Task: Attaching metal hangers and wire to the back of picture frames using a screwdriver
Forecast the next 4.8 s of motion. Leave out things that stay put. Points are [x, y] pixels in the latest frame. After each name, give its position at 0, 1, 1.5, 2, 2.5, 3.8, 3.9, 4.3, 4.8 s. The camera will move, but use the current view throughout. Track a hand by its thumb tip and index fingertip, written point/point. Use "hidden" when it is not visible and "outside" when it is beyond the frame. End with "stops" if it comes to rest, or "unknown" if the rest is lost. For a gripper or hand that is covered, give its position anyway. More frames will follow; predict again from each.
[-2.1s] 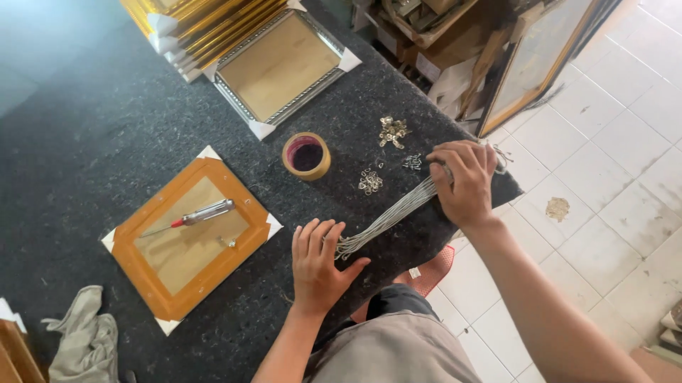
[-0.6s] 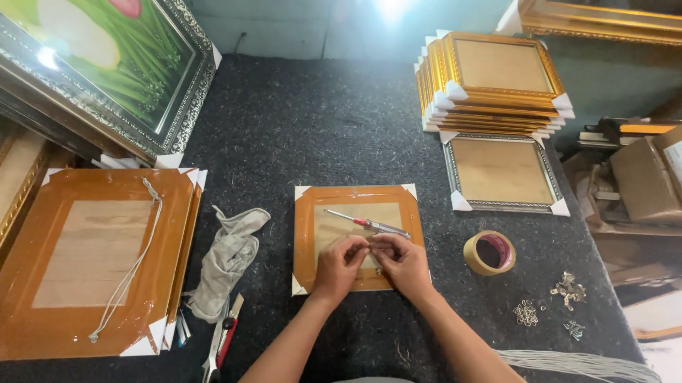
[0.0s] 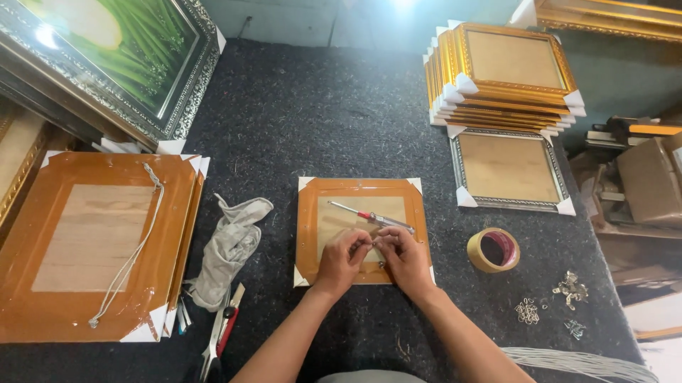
right hand: [379, 245]/[379, 233] [378, 247]/[387, 232] [375, 247]/[384, 233] [377, 248]/[384, 239] [375, 248]/[382, 244] [383, 237]/[395, 236] [382, 239]/[389, 233] [372, 250]/[373, 232] [375, 249]/[374, 235]

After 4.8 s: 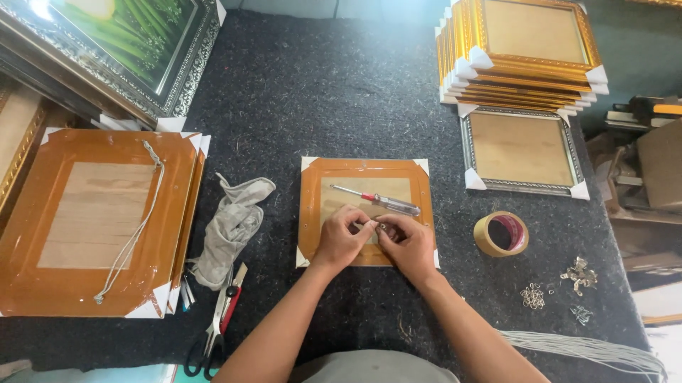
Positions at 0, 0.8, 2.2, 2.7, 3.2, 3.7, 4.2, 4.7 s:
small metal hanger plate: [378, 223] [377, 227] [371, 220] [419, 242] [540, 283] [612, 286] hidden hidden
left hand: [372, 224]/[370, 227] [374, 228]/[370, 229] [366, 219]/[362, 223] [415, 245]/[410, 246] [535, 281]/[530, 285] [605, 284]/[602, 290] [590, 282]/[591, 264] [593, 278]/[594, 253]
right hand: [379, 233]/[378, 219] [378, 235]/[378, 223] [386, 223]/[387, 218] [533, 249]/[541, 247] [588, 295]/[580, 286] [653, 300]/[645, 288] [606, 295]/[617, 265] [596, 272]/[602, 252]

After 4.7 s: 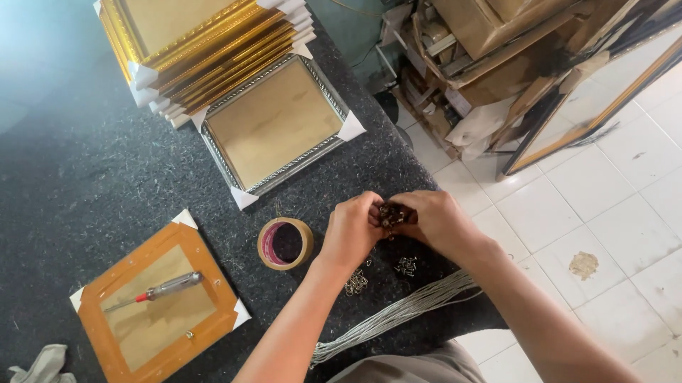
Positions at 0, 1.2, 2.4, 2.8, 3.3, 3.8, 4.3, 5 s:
small metal hanger plate: hidden hidden outside [130, 353] [136, 363] [139, 363] [142, 362] [126, 367]
left hand: [389, 236]/[380, 208] [305, 338]/[304, 331] outside [110, 371]/[110, 358] [125, 376]/[130, 368] [118, 382]/[126, 370] [128, 375]/[135, 366] [111, 377]/[113, 375]
right hand: [384, 234]/[386, 202] [373, 295]/[369, 286] [140, 366]/[151, 353] [152, 346]/[147, 336] [145, 364]/[147, 340] [154, 356]/[157, 337] [153, 361]/[152, 343] [132, 360]/[145, 367]

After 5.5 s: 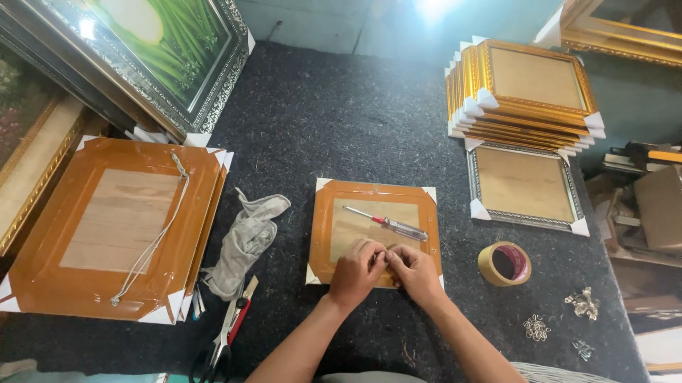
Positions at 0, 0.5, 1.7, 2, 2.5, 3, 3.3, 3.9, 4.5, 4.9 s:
small metal hanger plate: [386, 253] [382, 248] [391, 243] [390, 248] [397, 256] [403, 258] [403, 258] [397, 252] [496, 298] [586, 315]
left hand: [383, 254]/[384, 256] [379, 243]/[379, 246] [390, 237]/[384, 249] [386, 245]/[378, 256] [391, 254]/[381, 265] [396, 255]/[388, 268] [395, 255]/[387, 266] [390, 251]/[384, 257] [491, 297]/[483, 299] [583, 311]/[572, 314]
right hand: [388, 253]/[384, 261] [385, 253]/[381, 259] [390, 253]/[391, 232] [390, 256]/[390, 241] [397, 265]/[397, 258] [402, 265]/[403, 255] [404, 264]/[406, 256] [445, 266]/[443, 256] [553, 321]/[551, 314] [596, 338]/[596, 323]

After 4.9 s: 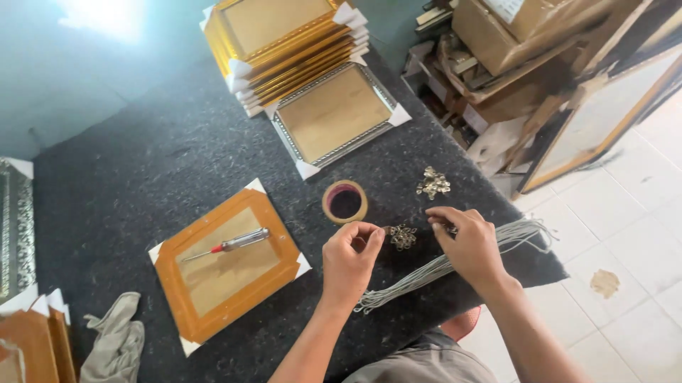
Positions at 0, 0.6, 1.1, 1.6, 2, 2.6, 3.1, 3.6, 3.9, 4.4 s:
small orange-brown picture frame: [228, 265] [228, 265] [228, 265] [228, 265] [228, 265] [228, 265] [228, 265] [231, 261] [209, 236] [256, 58]
screwdriver with clear and red handle: [229, 245] [229, 245] [229, 245] [229, 245] [229, 245] [245, 296] [283, 325] [287, 318] stops
small metal hanger plate: [388, 230] [436, 175] hidden hidden hidden hidden hidden hidden hidden hidden
left hand: [380, 230]/[381, 236] [431, 178]/[434, 179] [412, 184]/[411, 174] [316, 264]/[309, 248] [238, 346]/[235, 324] [168, 371]/[168, 349] [177, 353]/[173, 339] [177, 306]/[179, 298] [158, 288]/[154, 277] [165, 126]/[189, 122]
right hand: [436, 227]/[429, 214] [474, 184]/[467, 174] [466, 164]/[459, 155] [390, 224]/[383, 218] [286, 289]/[278, 285] [247, 309]/[230, 303] [278, 334]/[263, 320] [282, 225]/[290, 214] [265, 194]/[269, 204] outside/[350, 3]

